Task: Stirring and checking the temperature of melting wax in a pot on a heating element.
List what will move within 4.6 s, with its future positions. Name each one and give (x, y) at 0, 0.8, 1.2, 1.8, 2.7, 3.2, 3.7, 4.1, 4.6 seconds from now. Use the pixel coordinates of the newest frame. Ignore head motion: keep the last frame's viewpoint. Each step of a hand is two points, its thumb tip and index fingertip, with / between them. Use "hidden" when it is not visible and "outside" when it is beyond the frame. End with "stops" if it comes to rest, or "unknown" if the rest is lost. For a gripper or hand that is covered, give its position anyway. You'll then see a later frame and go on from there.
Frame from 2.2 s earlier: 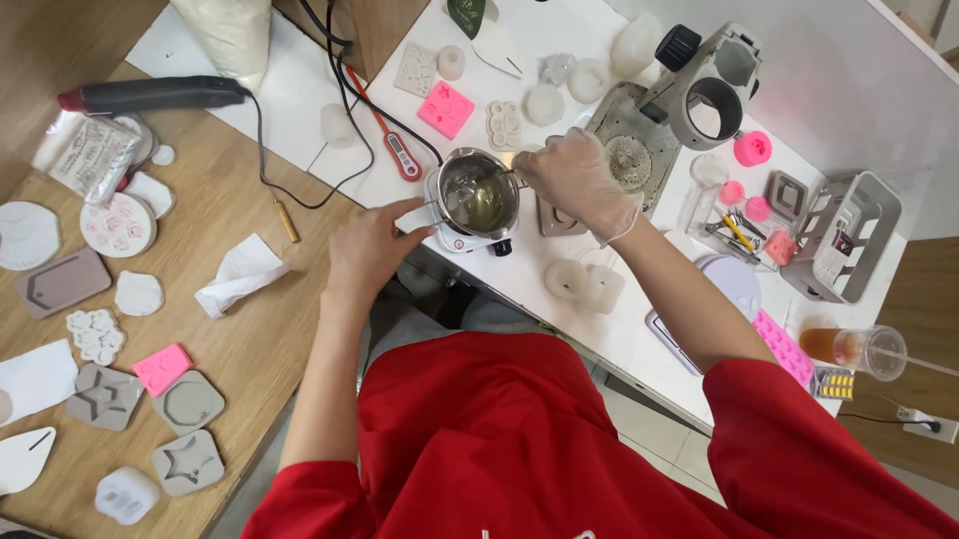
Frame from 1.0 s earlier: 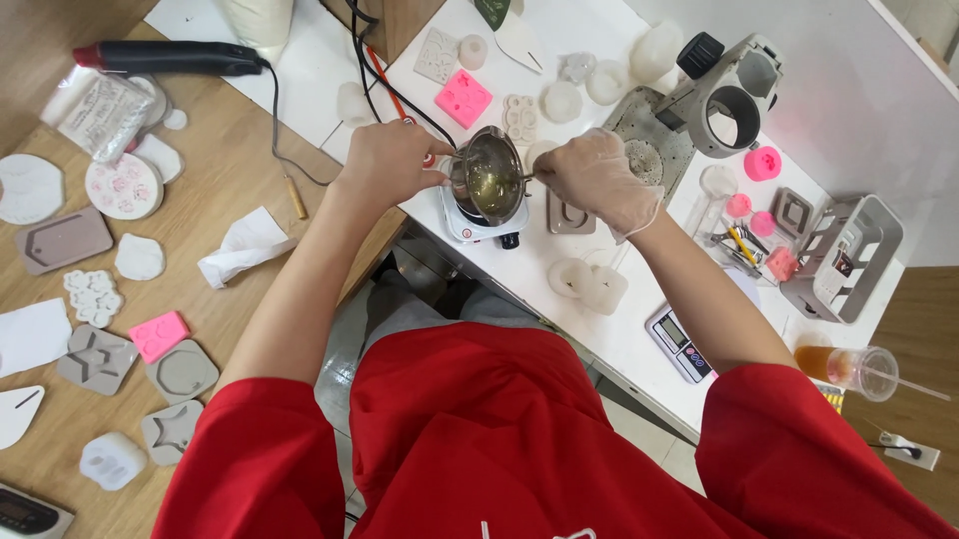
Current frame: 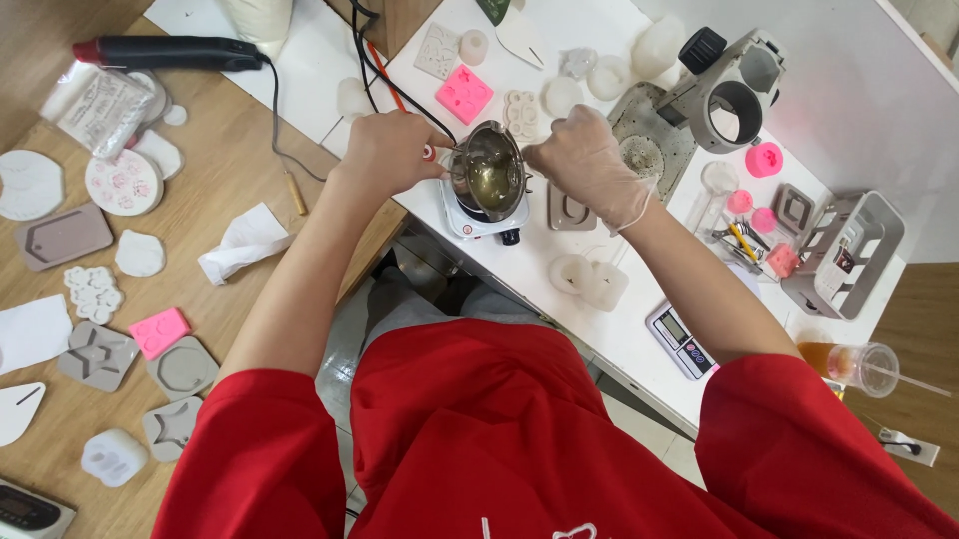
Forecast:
right hand: (546, 156)/(544, 157) (534, 159)/(539, 166) (541, 149)/(544, 160) (545, 172)/(536, 170) (547, 148)/(534, 148) (555, 163)/(544, 163) (546, 173)/(540, 169) (549, 154)/(533, 146) (550, 181)/(547, 180)

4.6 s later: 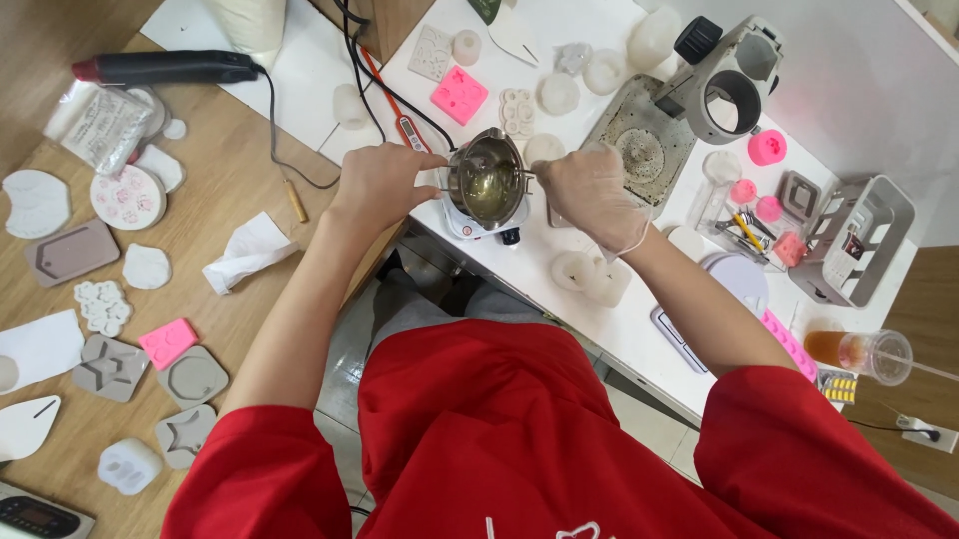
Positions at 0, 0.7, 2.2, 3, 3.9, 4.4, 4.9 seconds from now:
thin metal stirring spoon: (518, 172) (514, 208) (523, 218) (495, 232) (501, 233) (513, 230) (508, 233)
left hand: (432, 192)/(440, 164) (430, 193)/(440, 165) (433, 236)/(431, 207) (449, 251)/(435, 230) stops
right hand: (547, 178)/(544, 176) (543, 211)/(540, 220) (555, 236)/(549, 241) (516, 250)/(507, 260) (522, 247)/(520, 261) (542, 246)/(532, 251) (535, 246)/(530, 258)

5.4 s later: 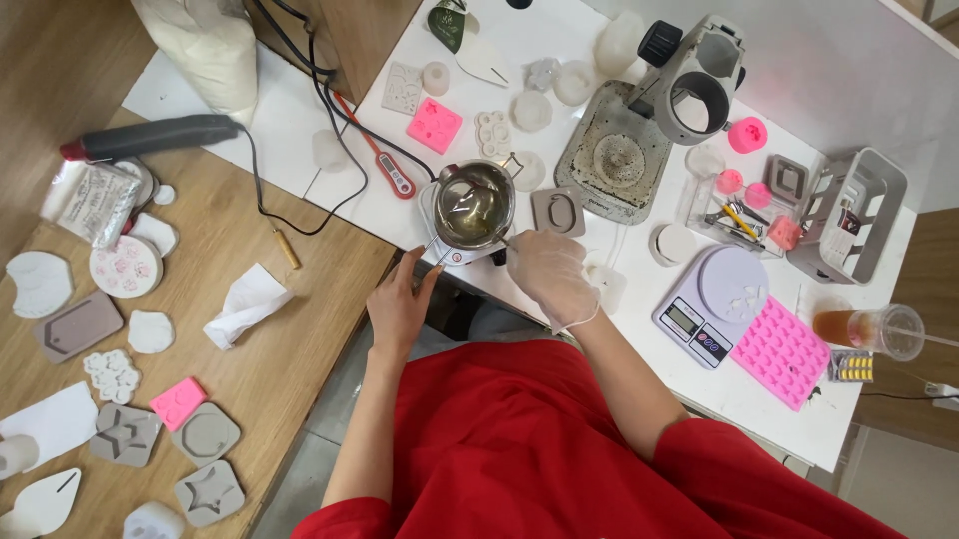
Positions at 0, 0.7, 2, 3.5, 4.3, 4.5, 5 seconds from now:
thin metal stirring spoon: (496, 235) (472, 235) (488, 243) (502, 251) (497, 238) (476, 244) (488, 239)
left hand: (439, 268)/(422, 250) (439, 269)/(421, 265) (465, 281)/(451, 294) stops
right hand: (519, 256)/(518, 265) (485, 252)/(485, 262) (509, 256)/(511, 267) (521, 268)/(522, 278) (512, 251)/(516, 265) (484, 260)/(492, 267) (553, 262)/(547, 264)

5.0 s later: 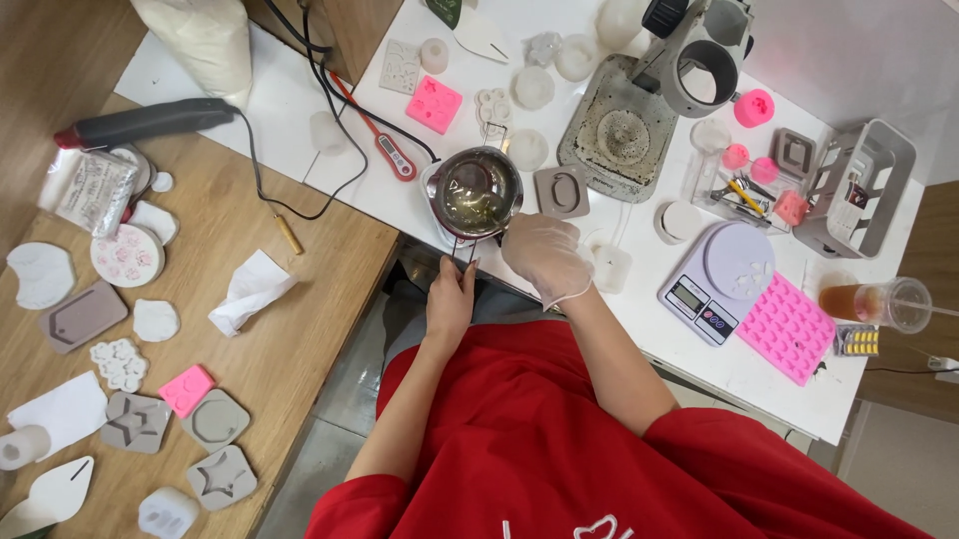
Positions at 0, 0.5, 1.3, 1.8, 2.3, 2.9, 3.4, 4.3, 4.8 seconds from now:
thin metal stirring spoon: (493, 222) (481, 232) (502, 221) (500, 227) (513, 210) (506, 202) (506, 214) (515, 208) (500, 204)
right hand: (559, 243)/(553, 245) (494, 245)/(501, 260) (530, 240)/(528, 251) (525, 246)/(528, 258) (536, 225)/(529, 228) (526, 211)/(524, 200) (525, 198)/(512, 207) (556, 189)/(538, 202) (516, 183)/(498, 199)

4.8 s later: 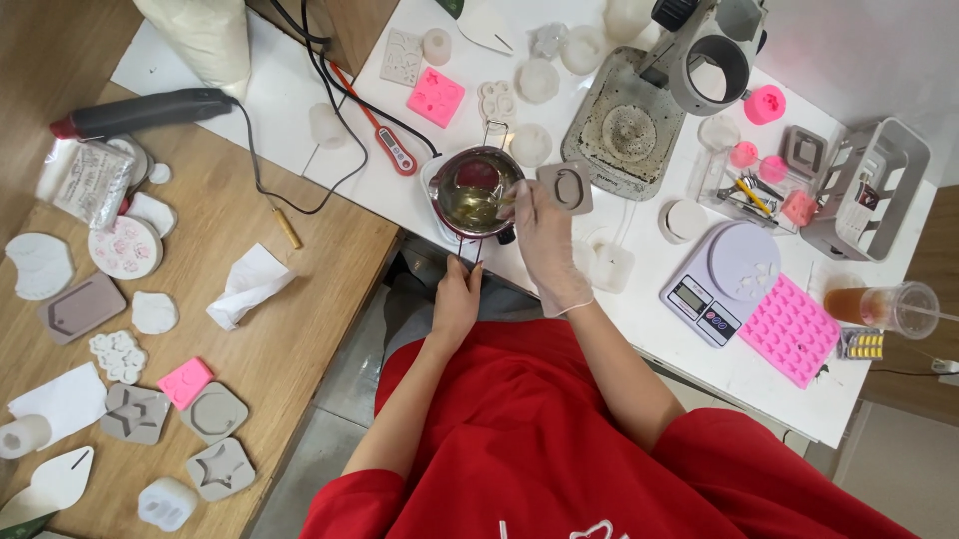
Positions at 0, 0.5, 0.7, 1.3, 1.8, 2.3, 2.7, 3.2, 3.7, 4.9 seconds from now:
steel melting pot with handle: (478, 192) (485, 182) (483, 176) (472, 160) (477, 165) stops
thin metal stirring spoon: (506, 202) (496, 179) (498, 160) (465, 141) (478, 141) (469, 136) (473, 137) (465, 133) (461, 132) (473, 123)
left hand: (479, 268)/(467, 275) (468, 263)/(455, 276) (458, 252)/(440, 239) (431, 207)/(420, 179) (431, 206)/(420, 182) (436, 207)/(420, 183) stops
right hand: (523, 181)/(505, 198) (509, 185)/(505, 188) (515, 153)/(512, 161) (467, 119)/(463, 123) (476, 110)/(478, 111) (467, 107)/(465, 112) (469, 108)/(469, 105) (463, 104)/(457, 105) (459, 107)/(455, 108) (470, 101)/(468, 97)

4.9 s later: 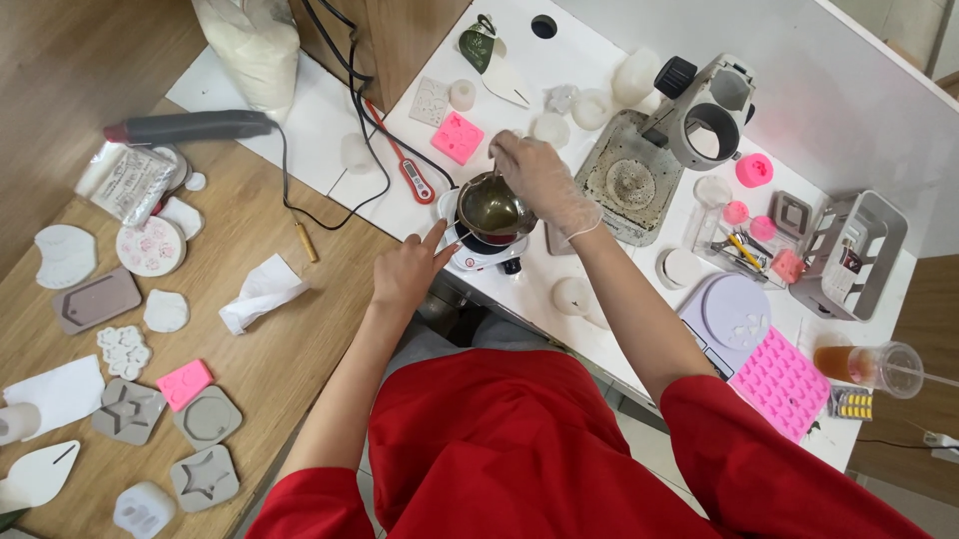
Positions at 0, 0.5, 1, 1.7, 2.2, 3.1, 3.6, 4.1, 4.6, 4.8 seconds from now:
steel melting pot with handle: (494, 208) (495, 211) (493, 212) (493, 215) (493, 218) (493, 220) (515, 235) (510, 226) stops
thin metal stirring spoon: (494, 171) (483, 187) (480, 195) (468, 194) (467, 188) (488, 193) (543, 229) (518, 265) (525, 267) (510, 265)
left hand: (455, 248)/(443, 224) (454, 249)/(444, 225) (451, 252)/(441, 227) (452, 253)/(443, 228) (451, 252)/(442, 229) (466, 277)/(451, 269) (494, 298)/(487, 314) (499, 293)/(495, 311) stops
right hand: (493, 152)/(492, 148) (481, 168)/(473, 172) (482, 183)/(472, 180) (465, 183)/(459, 179) (460, 176)/(454, 168) (486, 182)/(483, 177) (552, 239)/(555, 233) (528, 280)/(522, 276) (535, 281)/(531, 277) (511, 285)/(518, 279)

